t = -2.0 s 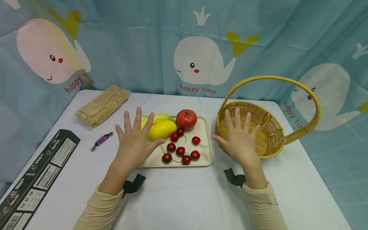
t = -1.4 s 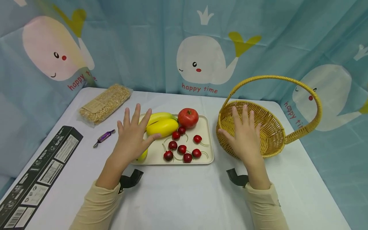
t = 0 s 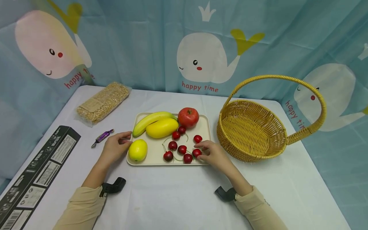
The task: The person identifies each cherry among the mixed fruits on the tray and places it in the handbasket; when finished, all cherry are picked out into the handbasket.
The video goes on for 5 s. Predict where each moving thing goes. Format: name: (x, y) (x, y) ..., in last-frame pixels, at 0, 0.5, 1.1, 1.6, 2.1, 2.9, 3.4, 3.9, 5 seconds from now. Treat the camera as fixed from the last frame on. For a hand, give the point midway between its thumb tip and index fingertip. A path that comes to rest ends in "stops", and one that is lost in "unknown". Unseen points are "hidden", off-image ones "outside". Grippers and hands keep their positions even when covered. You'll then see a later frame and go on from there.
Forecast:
red cherry: (197, 153) (196, 153) (219, 133) (244, 125) (248, 128) (235, 140) stops
right hand: (192, 154) (192, 155) (215, 135) (241, 125) (245, 127) (243, 130) (237, 126) (200, 141) (181, 162)

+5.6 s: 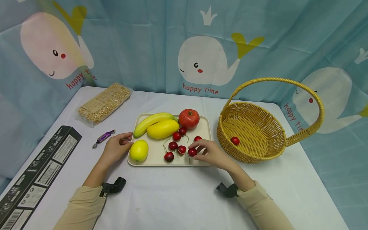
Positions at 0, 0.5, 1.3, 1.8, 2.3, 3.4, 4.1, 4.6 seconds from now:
red cherry: (193, 152) (219, 132) (252, 129) (252, 133) (251, 134) (243, 146) stops
right hand: (188, 155) (215, 134) (250, 129) (250, 132) (248, 133) (246, 131) (208, 126) (189, 136)

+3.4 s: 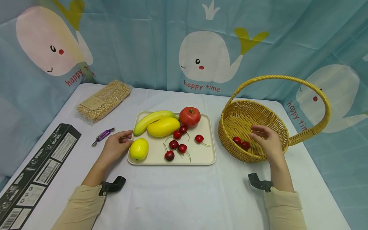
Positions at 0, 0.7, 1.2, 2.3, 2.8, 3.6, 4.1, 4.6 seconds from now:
red cherry: (199, 139) (199, 139) (199, 139) (197, 141) (208, 130) (242, 122) (244, 125) (244, 128)
right hand: (249, 130) (209, 125) (190, 135) (192, 142) (203, 131) (238, 120) (241, 123) (241, 126)

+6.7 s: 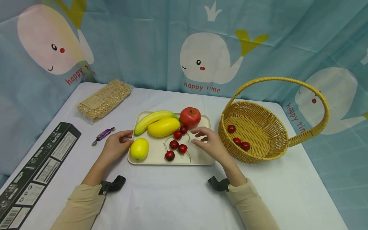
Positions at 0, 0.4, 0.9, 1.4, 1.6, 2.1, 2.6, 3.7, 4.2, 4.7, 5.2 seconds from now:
red cherry: (182, 148) (182, 148) (182, 149) (186, 146) (193, 140) (218, 127) (246, 126) (253, 132) (238, 134) stops
right hand: (188, 137) (179, 148) (178, 152) (181, 148) (187, 142) (214, 128) (243, 126) (250, 132) (248, 131) (210, 128) (165, 155)

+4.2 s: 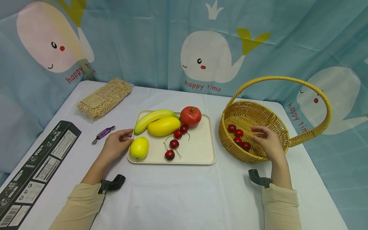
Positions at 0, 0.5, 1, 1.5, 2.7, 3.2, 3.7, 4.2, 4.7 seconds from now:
dark red cherry: (170, 155) (170, 155) (170, 155) (169, 156) (223, 128) (259, 130) (258, 136) (253, 140) (256, 142)
right hand: (249, 131) (211, 128) (164, 155) (163, 160) (218, 130) (256, 130) (256, 136) (254, 136) (247, 130)

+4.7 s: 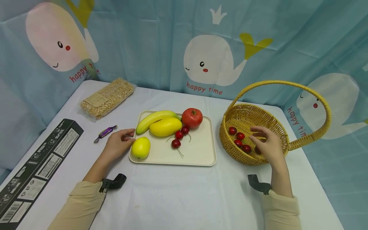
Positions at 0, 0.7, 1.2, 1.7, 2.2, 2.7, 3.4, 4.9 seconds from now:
dark red cherry: (176, 144) (176, 144) (174, 147) (173, 147) (198, 129) (245, 129) (252, 136) (250, 142)
right hand: (248, 132) (178, 137) (168, 148) (168, 149) (194, 131) (241, 128) (250, 135) (214, 123)

